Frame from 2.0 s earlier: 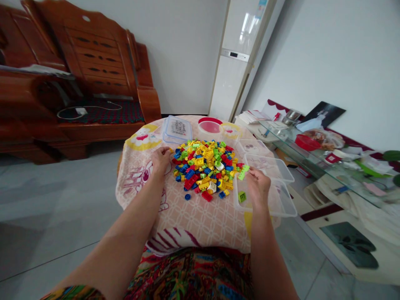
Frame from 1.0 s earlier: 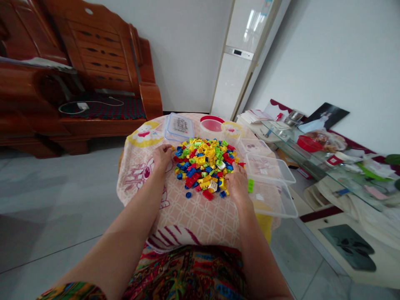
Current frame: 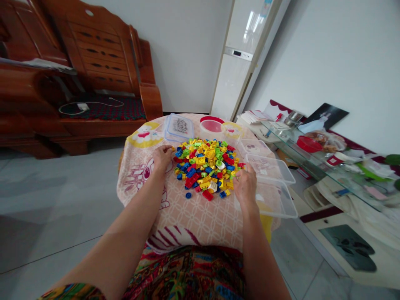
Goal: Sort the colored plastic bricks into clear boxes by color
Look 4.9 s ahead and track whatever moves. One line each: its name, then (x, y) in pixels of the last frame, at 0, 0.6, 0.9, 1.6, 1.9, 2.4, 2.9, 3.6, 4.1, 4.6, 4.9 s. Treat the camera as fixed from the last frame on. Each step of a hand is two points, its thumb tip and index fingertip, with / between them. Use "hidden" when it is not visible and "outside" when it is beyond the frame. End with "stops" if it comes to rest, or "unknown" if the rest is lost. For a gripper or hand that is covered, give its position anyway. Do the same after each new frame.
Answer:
small lime green brick: hidden hidden hidden hidden hidden hidden hidden (204, 175) (207, 171) (249, 180) (246, 182)
right hand: (236, 178)/(235, 176) (212, 183)/(208, 182) (211, 185)/(208, 189) (205, 189)/(203, 191) (219, 181)/(217, 183) (221, 180)/(218, 178) (202, 186)/(203, 186) (204, 176)/(202, 175) (206, 176)/(202, 180) (245, 176)/(243, 176) (233, 176)/(229, 176)

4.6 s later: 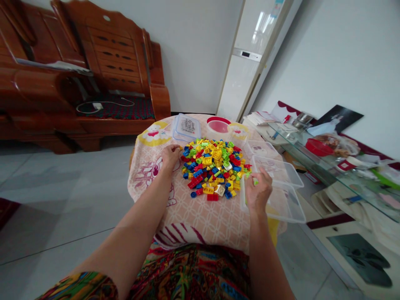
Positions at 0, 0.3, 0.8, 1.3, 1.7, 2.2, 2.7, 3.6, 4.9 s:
small lime green brick: (255, 181) (252, 183) (248, 187) (248, 187) (248, 187) hidden hidden hidden hidden
right hand: (252, 177)/(249, 176) (239, 176)/(235, 176) (206, 180)/(204, 179) (207, 182)/(204, 182) (205, 182)/(203, 183) (228, 176)/(226, 177) (220, 177)/(218, 174) (231, 177)/(232, 170) (214, 179)/(209, 176)

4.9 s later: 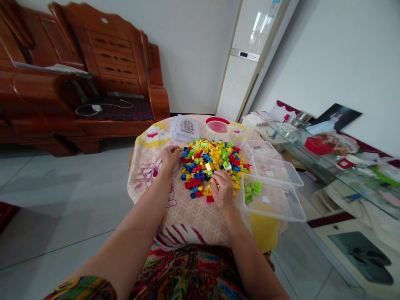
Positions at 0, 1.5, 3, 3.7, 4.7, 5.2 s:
right hand: (214, 180)/(209, 177) (215, 184)/(210, 178) (221, 184)/(225, 173) (222, 183)/(228, 174) (222, 183)/(224, 176) (220, 182)/(221, 176)

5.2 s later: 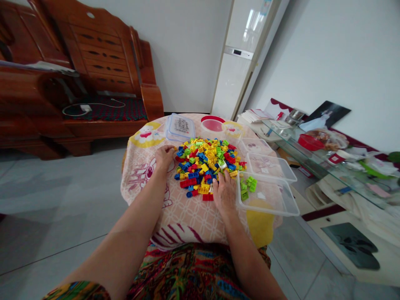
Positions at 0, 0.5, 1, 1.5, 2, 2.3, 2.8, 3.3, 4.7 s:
small lime green brick: hidden hidden hidden hidden (235, 171) (241, 176) (254, 200) stops
right hand: (216, 180)/(217, 174) (218, 181)/(217, 177) (218, 181)/(220, 174) (217, 182)/(216, 176) (225, 180)/(227, 169) (239, 177)/(242, 166) (212, 179)/(213, 172) (212, 181)/(212, 173) (213, 180)/(210, 175)

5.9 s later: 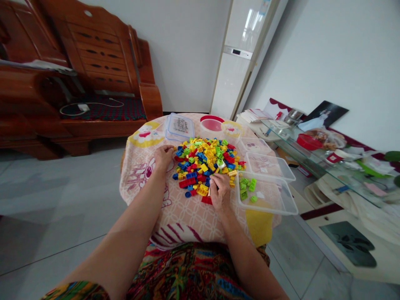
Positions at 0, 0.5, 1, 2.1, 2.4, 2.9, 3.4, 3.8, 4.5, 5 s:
small lime green brick: hidden hidden hidden (217, 174) (241, 181) hidden hidden hidden hidden hidden
right hand: (213, 181)/(208, 176) (215, 180)/(210, 175) (245, 178)/(245, 170) (217, 179)/(215, 174) (238, 176)/(235, 171) (213, 178)/(210, 177) (214, 181)/(211, 176) (227, 181)/(222, 176) (199, 179)/(195, 171) (198, 177)/(195, 178)

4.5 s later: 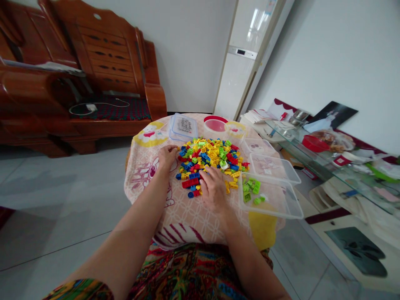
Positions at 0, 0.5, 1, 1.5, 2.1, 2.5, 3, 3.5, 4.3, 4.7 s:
small lime green brick: hidden hidden hidden hidden hidden (190, 161) (247, 180) hidden hidden hidden
left hand: (175, 150)/(177, 148) (175, 150)/(177, 147) (176, 157)/(178, 157) (180, 170)/(182, 166) (180, 166)/(179, 163) (190, 164)/(190, 160) (243, 185)/(250, 178) (193, 168)/(194, 168) (198, 172)/(198, 172) (193, 169)/(197, 168)
right hand: (202, 180)/(198, 171) (201, 178)/(198, 178) (226, 207)/(220, 199) (228, 210)/(224, 213) (267, 171)/(264, 174) (261, 172)/(262, 178) stops

